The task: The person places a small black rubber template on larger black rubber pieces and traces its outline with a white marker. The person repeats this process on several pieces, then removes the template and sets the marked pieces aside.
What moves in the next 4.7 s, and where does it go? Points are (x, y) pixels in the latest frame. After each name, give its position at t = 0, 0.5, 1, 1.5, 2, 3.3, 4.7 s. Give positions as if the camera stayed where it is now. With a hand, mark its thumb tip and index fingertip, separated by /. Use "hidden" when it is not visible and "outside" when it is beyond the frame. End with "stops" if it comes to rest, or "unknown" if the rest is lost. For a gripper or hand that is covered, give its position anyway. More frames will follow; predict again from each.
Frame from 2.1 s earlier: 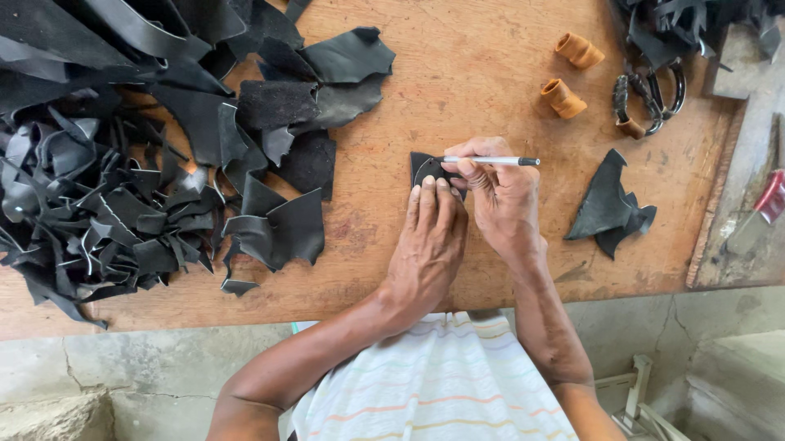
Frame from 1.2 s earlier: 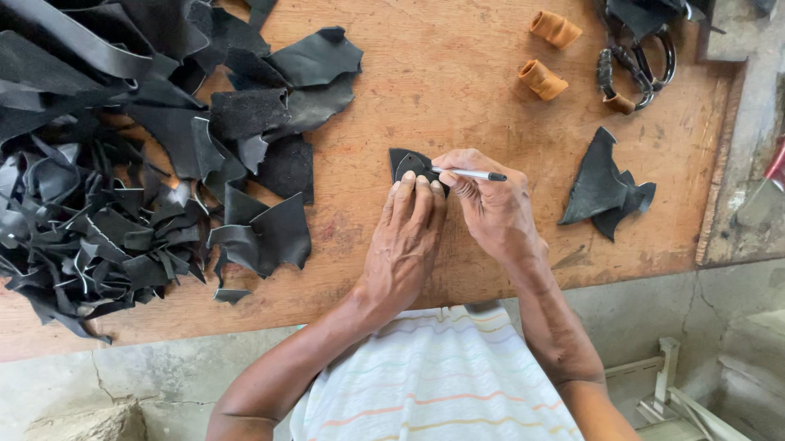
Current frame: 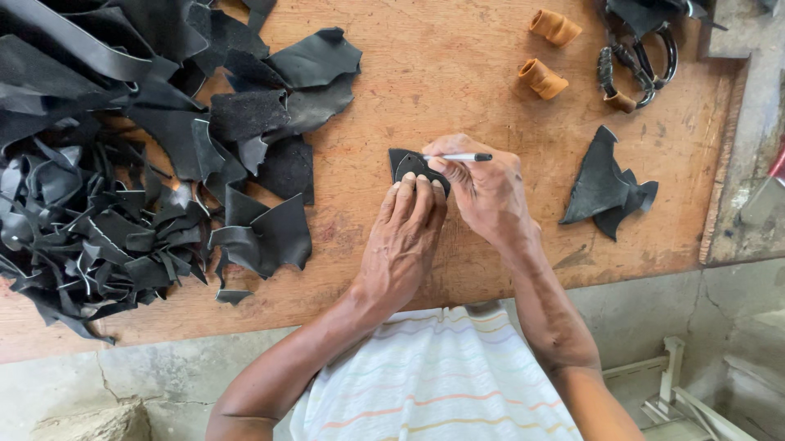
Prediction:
white marker pen with black ends: (459, 157) (499, 167) (513, 163) (518, 162) (518, 161) (519, 161) (476, 161)
right hand: (433, 158)/(434, 150) (474, 168)/(470, 164) (495, 162)/(489, 160) (504, 162)/(499, 161) (505, 160)/(499, 161) (508, 159)/(500, 162) (444, 163)/(442, 154)

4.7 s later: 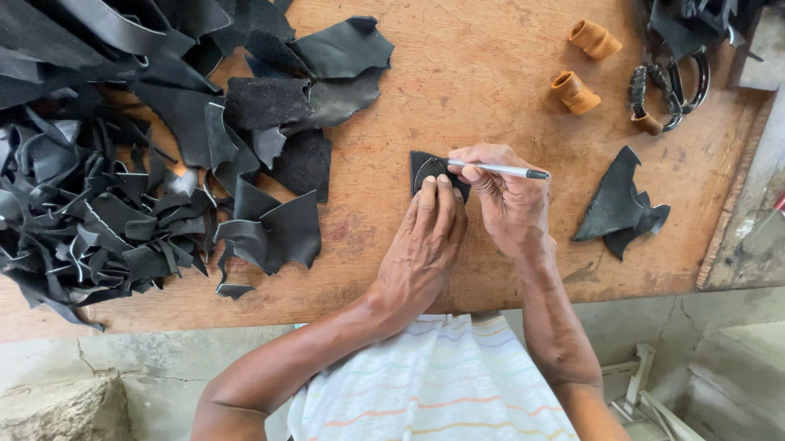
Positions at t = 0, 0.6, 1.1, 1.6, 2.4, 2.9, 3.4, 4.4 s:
white marker pen with black ends: (498, 169) (499, 193) (512, 201) (510, 204) (475, 205) (478, 200) (486, 201) (500, 157)
small black rubber template: (433, 173) (427, 173) (434, 171) (441, 181) hidden hidden hidden (409, 245)
curved black rubber piece: (437, 172) (430, 172) (439, 175) (447, 191) (439, 184) stops
left hand: (442, 240)/(452, 195) (432, 246)/(449, 194) (424, 220)/(447, 191) (419, 191)/(442, 187) (437, 184)/(446, 178) (437, 189)/(442, 183) (428, 192)/(444, 181) (397, 261)/(402, 243)
right hand: (464, 169)/(462, 159) (470, 187)/(469, 177) (485, 196)/(487, 187) (479, 200)/(481, 191) (448, 198)/(442, 187) (451, 196)/(446, 186) (459, 195)/(461, 184) (495, 181)/(508, 173)

